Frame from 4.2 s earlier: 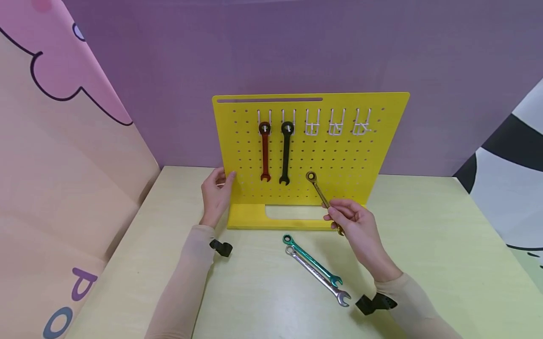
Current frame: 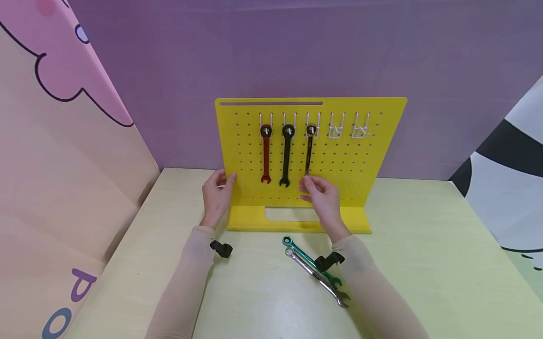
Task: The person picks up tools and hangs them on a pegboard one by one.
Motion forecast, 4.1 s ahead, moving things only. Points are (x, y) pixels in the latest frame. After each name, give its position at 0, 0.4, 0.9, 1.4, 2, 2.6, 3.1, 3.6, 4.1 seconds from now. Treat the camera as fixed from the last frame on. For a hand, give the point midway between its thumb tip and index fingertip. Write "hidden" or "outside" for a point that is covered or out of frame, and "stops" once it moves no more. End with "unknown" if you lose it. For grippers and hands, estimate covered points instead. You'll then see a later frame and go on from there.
right hand: (313, 178) (312, 178) (312, 178) (312, 179) (310, 196) (310, 227) (314, 257) (322, 276) (321, 278)

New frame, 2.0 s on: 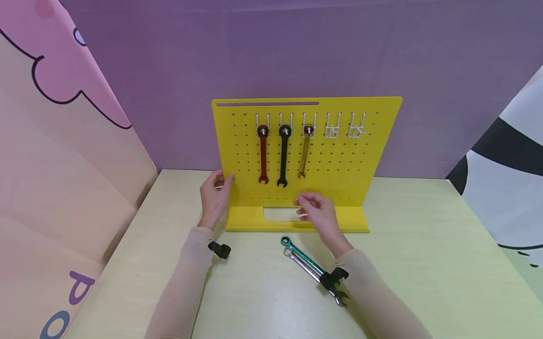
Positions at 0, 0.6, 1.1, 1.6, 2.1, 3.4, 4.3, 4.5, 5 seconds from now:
silver wrench: (316, 276) (316, 276) (316, 276) (314, 277) (312, 276) (314, 280) (312, 268) (311, 257) (318, 248)
right hand: (308, 196) (307, 227) (312, 257) (320, 276) (319, 278) (317, 278) (317, 264) (318, 255) (324, 243)

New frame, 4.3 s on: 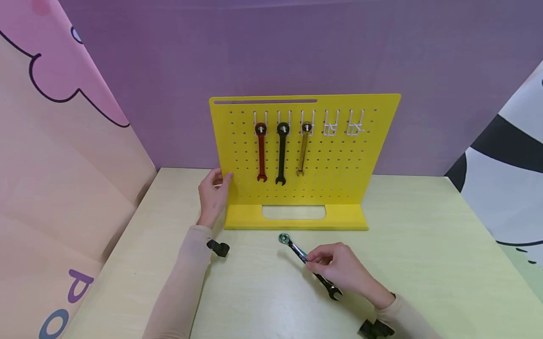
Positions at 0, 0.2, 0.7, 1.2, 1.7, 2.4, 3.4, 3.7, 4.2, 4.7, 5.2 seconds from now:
silver wrench: (311, 266) (310, 255) (317, 246) (324, 234) (325, 224) (326, 209) (333, 181) (333, 174) (333, 166) (330, 162) (329, 161)
right hand: (315, 261) (316, 253) (322, 241) (329, 229) (332, 218) (333, 204) (341, 176) (340, 169) (339, 162) (337, 156) (337, 154)

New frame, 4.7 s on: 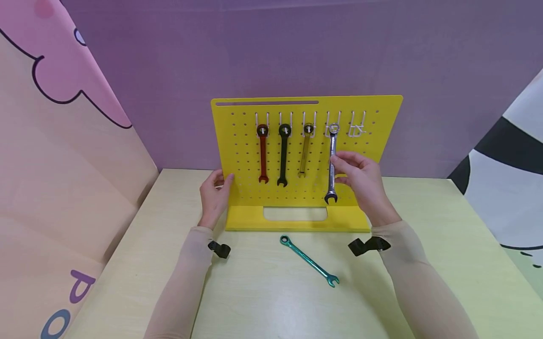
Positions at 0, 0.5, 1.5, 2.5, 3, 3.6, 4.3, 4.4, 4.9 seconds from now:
silver wrench: (332, 164) (331, 162) (328, 156) stops
right hand: (339, 158) (339, 156) (337, 156) (336, 158) (336, 161) (335, 163) (329, 177) (327, 182) (319, 202)

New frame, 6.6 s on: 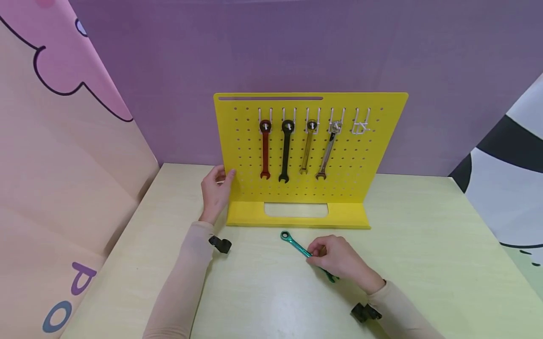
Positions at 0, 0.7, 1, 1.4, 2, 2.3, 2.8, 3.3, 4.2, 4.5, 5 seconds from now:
teal wrench: (310, 256) (309, 255) (309, 254) (311, 250) (309, 253) (311, 253) (315, 248) (316, 248) (315, 231) (322, 221) (331, 213)
right hand: (316, 256) (316, 255) (317, 254) (320, 250) (317, 254) (320, 255) (324, 250) (323, 247) (326, 232) (331, 223) (339, 215)

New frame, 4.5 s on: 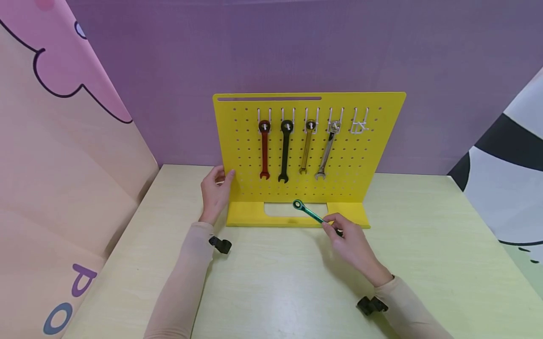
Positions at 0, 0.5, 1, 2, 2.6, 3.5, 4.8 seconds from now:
teal wrench: (322, 220) (331, 213) (343, 200) (359, 174) (373, 161) (368, 159) (357, 155)
right hand: (331, 222) (338, 215) (350, 205) (366, 180) (377, 170) (374, 165) (360, 161)

